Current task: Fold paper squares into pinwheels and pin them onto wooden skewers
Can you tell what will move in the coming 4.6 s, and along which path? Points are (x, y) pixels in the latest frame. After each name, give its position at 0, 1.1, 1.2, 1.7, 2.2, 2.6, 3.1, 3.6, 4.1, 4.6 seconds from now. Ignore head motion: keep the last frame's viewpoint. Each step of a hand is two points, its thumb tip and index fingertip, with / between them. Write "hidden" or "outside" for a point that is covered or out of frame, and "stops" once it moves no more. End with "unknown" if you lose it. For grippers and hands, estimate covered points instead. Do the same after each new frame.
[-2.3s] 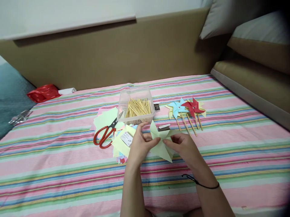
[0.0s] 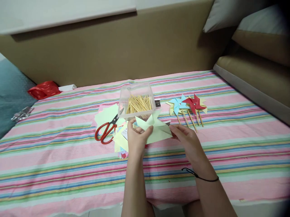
light green paper pinwheel: (154, 127) (153, 122) (154, 122) (159, 123) (160, 122) (155, 122) (160, 121) (157, 122) (160, 123) (163, 123)
left hand: (155, 125)/(139, 120) (154, 121)/(140, 119) (155, 122)/(141, 120) (162, 123)/(147, 121) (160, 122)/(147, 122) (155, 121)/(141, 122) (160, 122)/(147, 122) (157, 122)/(144, 122) (161, 123)/(148, 123) (164, 123)/(152, 123)
right hand: (170, 126)/(168, 130) (160, 131)/(160, 126) (160, 131)/(159, 126) (163, 126)/(163, 125) (165, 126)/(167, 123) (162, 128)/(168, 127) (166, 126)/(170, 124) (163, 129)/(167, 122) (165, 127)/(171, 124) (168, 125)/(180, 124)

